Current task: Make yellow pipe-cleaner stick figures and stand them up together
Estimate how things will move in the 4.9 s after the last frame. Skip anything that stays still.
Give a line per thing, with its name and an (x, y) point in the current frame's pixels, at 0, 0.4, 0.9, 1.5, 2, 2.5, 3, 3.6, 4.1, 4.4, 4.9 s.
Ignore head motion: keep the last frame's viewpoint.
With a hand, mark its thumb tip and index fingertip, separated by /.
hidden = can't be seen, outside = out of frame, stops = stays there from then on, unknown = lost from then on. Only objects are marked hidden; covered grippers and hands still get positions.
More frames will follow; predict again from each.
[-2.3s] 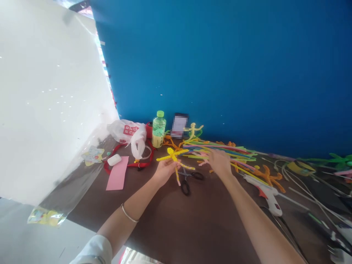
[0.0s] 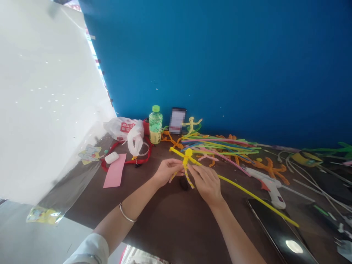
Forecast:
long yellow pipe cleaner: (234, 184) (229, 183) (230, 185) (217, 190) (217, 192) (216, 193) (220, 190) (221, 187) (221, 189) (221, 186) (215, 193)
left hand: (183, 166)/(182, 164) (184, 167)/(183, 163) (183, 167)/(184, 163) (184, 166)/(185, 164) (185, 167)/(184, 166) stops
right hand: (192, 172)/(187, 166) (192, 171)/(187, 166) (191, 171)/(187, 167) (188, 169)/(186, 167) (186, 169)/(186, 168) (186, 168)/(185, 171) (189, 170)/(187, 169) (190, 171)/(186, 169) (189, 171)/(187, 171) (191, 173)/(186, 170) (187, 169)/(187, 170)

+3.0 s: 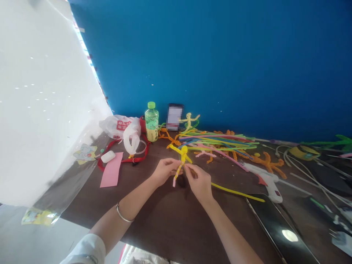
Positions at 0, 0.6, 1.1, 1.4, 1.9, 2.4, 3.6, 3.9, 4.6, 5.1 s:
yellow pipe-cleaner stick figure: (183, 158) (184, 158) (184, 160) (182, 159) (180, 157) (178, 160) (177, 160) (178, 161) (176, 160) (174, 159)
long yellow pipe cleaner: (217, 186) (218, 184) (218, 185) (218, 183) (212, 190) (217, 194) (218, 186) (219, 187) (203, 202) (219, 203)
left hand: (180, 162)/(181, 164) (181, 164)/(183, 163) (182, 164)/(182, 165) (182, 165)/(182, 168) (181, 164)/(182, 165) (180, 164)/(181, 164) (182, 166)/(181, 162) (183, 169)/(181, 165) (181, 167)/(182, 164) (180, 165)/(179, 161)

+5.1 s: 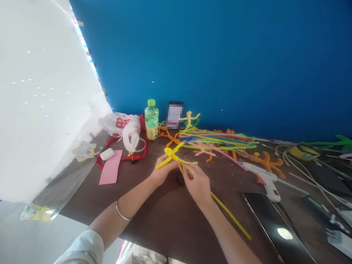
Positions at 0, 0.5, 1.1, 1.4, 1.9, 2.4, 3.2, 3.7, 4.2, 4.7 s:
long yellow pipe cleaner: (218, 201) (217, 185) (220, 185) (232, 191) (213, 193) (213, 189) (241, 205) (213, 198) (216, 187) (219, 189)
right hand: (185, 168)/(182, 166) (188, 169)/(183, 165) (187, 168)/(184, 168) (189, 170)/(188, 171) (182, 166)/(180, 170) (184, 170)/(179, 169) (188, 169)/(190, 171) (181, 168)/(179, 168) (187, 168)/(183, 165) (188, 166)/(187, 166)

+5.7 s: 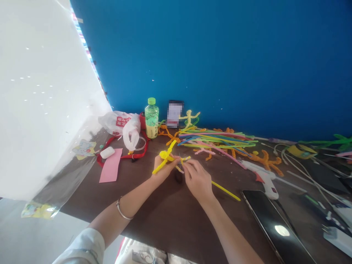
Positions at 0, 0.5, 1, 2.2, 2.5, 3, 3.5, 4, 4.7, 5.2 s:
long yellow pipe cleaner: (214, 183) (215, 184) (188, 168) (215, 184) (219, 181) (187, 166) (209, 184) (208, 183) (219, 185) (185, 164)
left hand: (180, 159)/(175, 159) (182, 162)/(176, 162) (184, 166)/(176, 163) (181, 161)/(174, 161) (181, 163)/(175, 161) (180, 163)/(171, 158) (177, 158)/(169, 156) (179, 160)/(170, 159) stops
right hand: (187, 167)/(182, 165) (189, 166)/(184, 164) (190, 165)/(190, 166) (189, 166)/(185, 165) (190, 164)/(187, 162) (189, 163)/(188, 165) (184, 168)/(179, 165) (180, 170)/(178, 172) (189, 163)/(186, 163) (185, 165)/(184, 168)

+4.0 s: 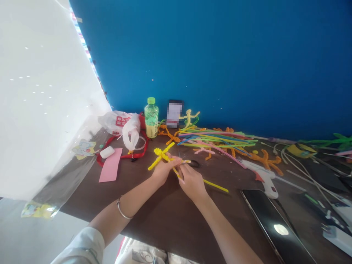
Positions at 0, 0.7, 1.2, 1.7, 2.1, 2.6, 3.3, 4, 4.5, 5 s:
long yellow pipe cleaner: (207, 183) (218, 184) (185, 163) (212, 186) (215, 185) (216, 185) (186, 162) (215, 184) (185, 165) (197, 195)
right hand: (180, 170)/(178, 171) (188, 162)/(186, 162) (185, 164)/(184, 167) (184, 167)/(180, 166) (189, 165)/(184, 162) (189, 164)/(184, 164) (185, 163)/(183, 165) (187, 166)/(182, 164) (188, 163)/(187, 163) (185, 163)/(184, 166)

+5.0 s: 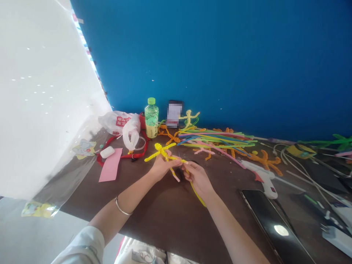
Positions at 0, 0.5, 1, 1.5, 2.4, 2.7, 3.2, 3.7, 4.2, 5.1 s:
long yellow pipe cleaner: (197, 195) (212, 188) (214, 185) (185, 166) (212, 186) (213, 188) (184, 167) (182, 161) (211, 188) (182, 162)
left hand: (180, 161)/(169, 156) (179, 159)/(169, 158) (180, 160)/(168, 157) (181, 167)/(171, 158) (180, 160)/(172, 159) (180, 161)/(175, 162) (181, 166)/(170, 158) (179, 160)/(168, 156) stops

